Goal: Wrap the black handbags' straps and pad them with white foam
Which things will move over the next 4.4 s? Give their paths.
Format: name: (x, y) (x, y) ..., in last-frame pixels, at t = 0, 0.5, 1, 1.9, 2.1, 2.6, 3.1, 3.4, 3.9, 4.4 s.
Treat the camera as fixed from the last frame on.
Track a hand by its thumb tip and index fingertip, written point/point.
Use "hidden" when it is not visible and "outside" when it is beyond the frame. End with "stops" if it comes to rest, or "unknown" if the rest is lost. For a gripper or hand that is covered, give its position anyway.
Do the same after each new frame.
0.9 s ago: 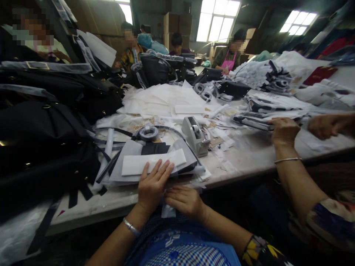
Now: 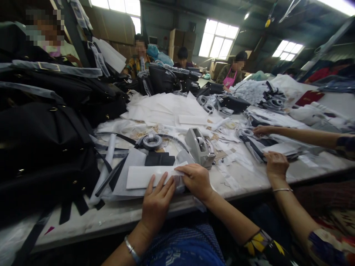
piece of clear tape: hidden hidden hidden (206, 141) (208, 149) (215, 164) (216, 172) (182, 171) (177, 173) hidden
right hand: (182, 172)/(175, 171) (177, 168)/(179, 164) (200, 148)/(200, 148) (211, 140)/(209, 145) (216, 153)/(213, 156) (215, 163)/(213, 166) (217, 172)/(213, 173) (185, 175)/(188, 174) (175, 172)/(179, 163) (176, 166)/(175, 160)

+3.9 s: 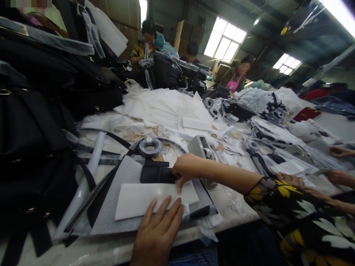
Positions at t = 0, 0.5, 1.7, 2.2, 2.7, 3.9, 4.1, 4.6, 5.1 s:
black handbag with white foam padding: (151, 192) (151, 192) (151, 192) (153, 190) (154, 186) (138, 151) (138, 152) (138, 149) (168, 177)
clear plastic wrapping strip: (182, 199) (182, 199) (182, 199) (182, 199) (178, 194) (145, 141) (145, 140) (146, 138) (181, 168)
long white foam strip: hidden hidden hidden hidden hidden (197, 180) (198, 182) (220, 220) (220, 220)
left hand: (179, 225)/(186, 207) (170, 221)/(184, 206) (172, 219)/(184, 208) (144, 225)/(161, 208) (123, 225)/(143, 204) (115, 190)/(101, 167) (114, 190)/(101, 166) (114, 189)/(101, 166) (131, 218)/(142, 208)
right hand: (177, 192)/(181, 179) (178, 182)/(176, 172) (177, 172)/(172, 168) (181, 224)/(178, 201) (169, 264)/(167, 253) (194, 182)/(193, 183) (187, 191)/(183, 190) (149, 224)/(154, 189) (153, 224)/(150, 205)

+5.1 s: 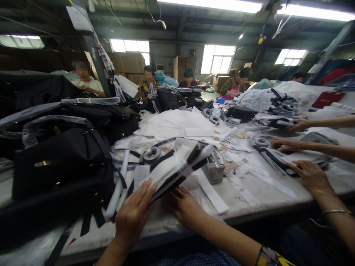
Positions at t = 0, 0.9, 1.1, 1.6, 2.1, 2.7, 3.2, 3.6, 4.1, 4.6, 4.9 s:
black handbag with white foam padding: (173, 170) (171, 187) (171, 187) (171, 187) (171, 187) (171, 187) (171, 187) (171, 187) (171, 187) (172, 186) (176, 189)
clear plastic wrapping strip: (182, 163) (198, 190) stops
clear plastic wrapping strip: hidden (159, 161) (155, 163) (153, 182) (163, 203) (160, 221) (160, 195) (159, 189) (162, 187) (161, 193) (161, 193)
left hand: (151, 198)/(156, 186) (158, 218)/(172, 209) (158, 217)/(172, 208) (158, 214)/(169, 205) (153, 216)/(158, 208) (153, 219)/(157, 212) (152, 228)/(158, 217) (154, 218)/(161, 205) stops
right hand: (168, 210)/(165, 197) (155, 162)/(158, 165) (151, 157)/(154, 160) (159, 184)/(156, 185) (175, 213)/(162, 221) (161, 225)/(159, 211) (162, 217)/(159, 212) (165, 217)/(161, 213) (158, 177)/(161, 181) (174, 230)/(170, 219) (185, 229)/(182, 226)

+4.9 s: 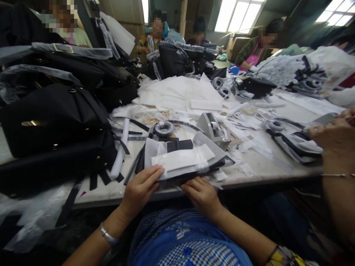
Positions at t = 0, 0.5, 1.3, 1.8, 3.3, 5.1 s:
clear plastic wrapping strip: (163, 161) (166, 201) (163, 182) (163, 179) (160, 191) (162, 167)
right hand: (185, 190)/(182, 188) (165, 209)/(168, 212) (167, 151)/(166, 147) (159, 150)/(163, 155) (169, 200)/(153, 204) (222, 122)/(221, 126)

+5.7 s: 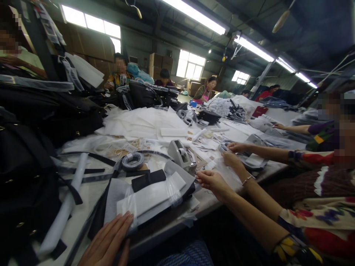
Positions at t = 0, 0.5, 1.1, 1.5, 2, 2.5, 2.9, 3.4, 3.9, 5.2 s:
piece of clear tape: (197, 176) (203, 177) (126, 210) (127, 213) (128, 208) hidden hidden hidden hidden hidden
left hand: (124, 237)/(132, 217) (125, 241)/(132, 219) (119, 243)/(133, 216) (118, 243)/(131, 217) (118, 244)/(131, 218) (120, 240)/(132, 216) (118, 240)/(133, 215) (118, 240)/(133, 216) (119, 240)/(133, 216) (106, 195)/(96, 182)
right hand: (196, 171)/(197, 176) (202, 176)/(202, 178) (128, 209)/(128, 210) (126, 212)/(129, 208) (128, 206)/(131, 202) (124, 204)/(131, 187) (128, 180)/(128, 179) (128, 192)/(127, 186) (129, 177)/(123, 174) (179, 179)/(179, 163)

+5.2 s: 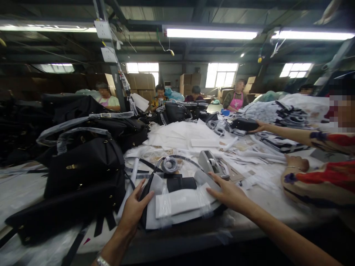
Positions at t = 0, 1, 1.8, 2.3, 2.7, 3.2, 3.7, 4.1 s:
black handbag with white foam padding: (180, 197) hidden hidden (157, 198) stops
brown and white hang tag: hidden (175, 156) (165, 144) (195, 134) (184, 166) (192, 166) (192, 168) (186, 162)
right hand: (210, 187)/(209, 172) (173, 150)/(172, 150) (164, 135)/(163, 137) (191, 117)/(191, 122) (184, 143)/(180, 146) (190, 146)/(186, 143) (191, 157)/(186, 150) (185, 163)/(183, 154)

